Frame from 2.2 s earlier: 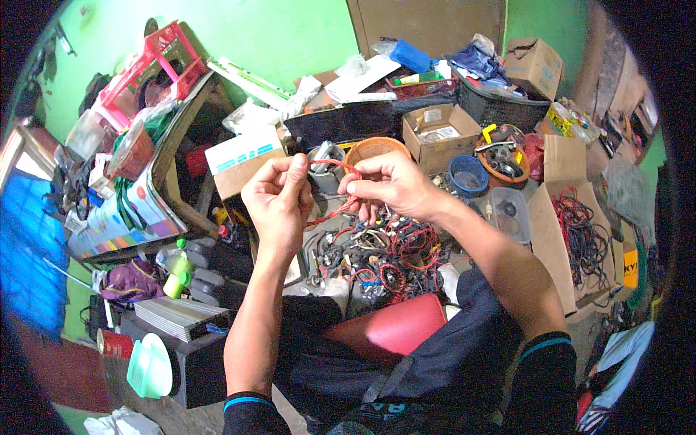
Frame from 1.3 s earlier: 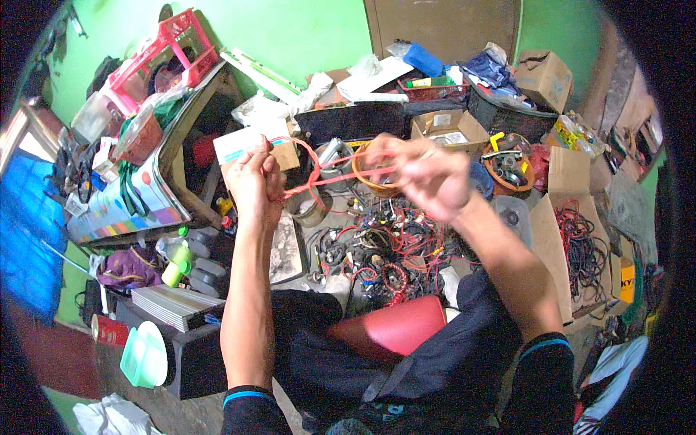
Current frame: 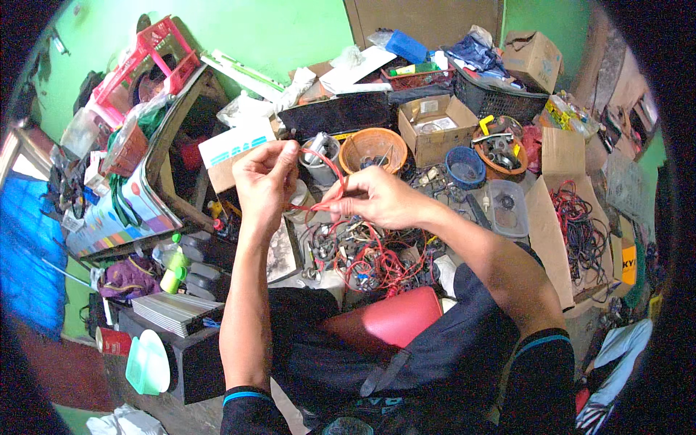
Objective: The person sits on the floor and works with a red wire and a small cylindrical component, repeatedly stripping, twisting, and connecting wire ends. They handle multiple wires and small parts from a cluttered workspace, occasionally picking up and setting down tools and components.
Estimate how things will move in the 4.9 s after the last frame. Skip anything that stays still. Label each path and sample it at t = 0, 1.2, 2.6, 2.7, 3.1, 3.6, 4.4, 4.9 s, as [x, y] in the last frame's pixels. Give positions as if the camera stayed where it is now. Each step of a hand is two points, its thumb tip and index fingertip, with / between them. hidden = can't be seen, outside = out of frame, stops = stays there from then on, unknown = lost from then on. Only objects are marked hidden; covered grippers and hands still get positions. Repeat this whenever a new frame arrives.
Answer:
red wire: [343, 187] [298, 166] [338, 188] [341, 188] [293, 158] [330, 176] [284, 164] [300, 174]
left hand: [296, 144]/[301, 152] [240, 135]/[245, 137] [296, 151]/[295, 150] [300, 150]/[299, 150] [229, 138]/[234, 138] [290, 144]/[289, 145] [226, 140]/[230, 140] [244, 144]/[249, 147]
right hand: [336, 210]/[332, 210] [494, 160]/[498, 155] [323, 213]/[307, 203] [322, 217]/[305, 210] [450, 174]/[452, 171] [328, 202]/[316, 198] [447, 173]/[446, 165] [364, 165]/[363, 165]

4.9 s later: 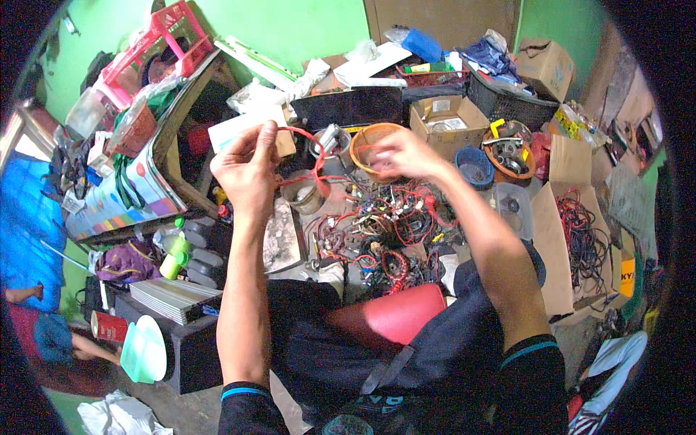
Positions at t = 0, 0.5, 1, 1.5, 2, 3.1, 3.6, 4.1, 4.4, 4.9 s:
red wire: [321, 161] [310, 149] [337, 131] [335, 144] [251, 165] [329, 168] [317, 159] [306, 150] [354, 160] [325, 156]
left hand: [266, 127]/[269, 130] [244, 121]/[255, 129] [305, 127]/[305, 133] [280, 121]/[286, 130] [210, 151]/[218, 157] [271, 124]/[277, 129] [260, 120]/[268, 126] [247, 118]/[257, 124] [291, 115]/[297, 122] [266, 119]/[274, 127]
right hand: [380, 158]/[379, 158] [339, 174]/[331, 173] [326, 153]/[327, 152] [328, 156]/[339, 162] [475, 63]/[467, 71] [365, 162]/[358, 163] [434, 120]/[429, 98] [516, 103]/[515, 94] [363, 174]/[347, 161] [487, 97]/[492, 78]

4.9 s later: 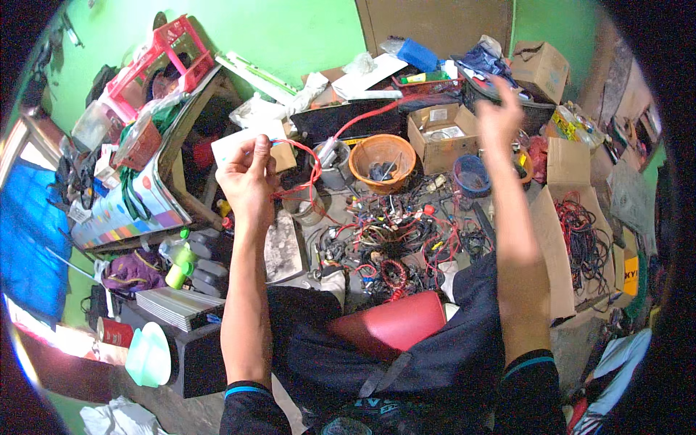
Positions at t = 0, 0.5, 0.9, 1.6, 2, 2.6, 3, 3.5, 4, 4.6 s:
red wire: [316, 170] [286, 168] [335, 180] [301, 173] [310, 178] [339, 180] [288, 170] [337, 181] stops
left hand: [260, 137]/[268, 144] [225, 141]/[235, 148] [276, 137]/[283, 142] [245, 142]/[255, 150] [249, 142]/[258, 149] [309, 145]/[318, 156] [247, 146]/[254, 156] [320, 155]/[319, 162] [330, 154]/[332, 164] [321, 151]/[321, 160]
right hand: [474, 105]/[480, 85] [533, 115]/[530, 107] [339, 197]/[324, 179] [431, 151]/[432, 128] [361, 178]/[359, 183] [347, 163]/[353, 156] [404, 142]/[405, 143] [347, 183]/[357, 179] [344, 196]/[353, 189] [352, 181]/[359, 176]

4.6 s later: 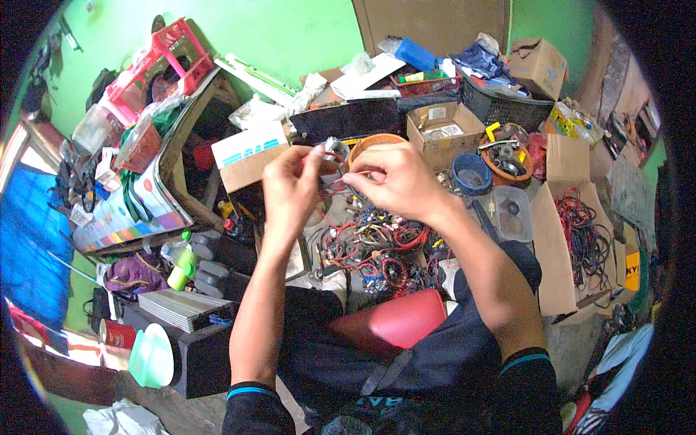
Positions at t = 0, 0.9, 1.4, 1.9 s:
red wire: [336, 178] [306, 175] [303, 164] [351, 163]
left hand: [321, 149]/[321, 159] [276, 146]/[281, 154] [268, 142]/[279, 147] [299, 140]/[315, 145]
right hand: [352, 179]/[359, 174] [394, 140]/[397, 137] [395, 144]/[398, 136] [353, 165]/[354, 126]

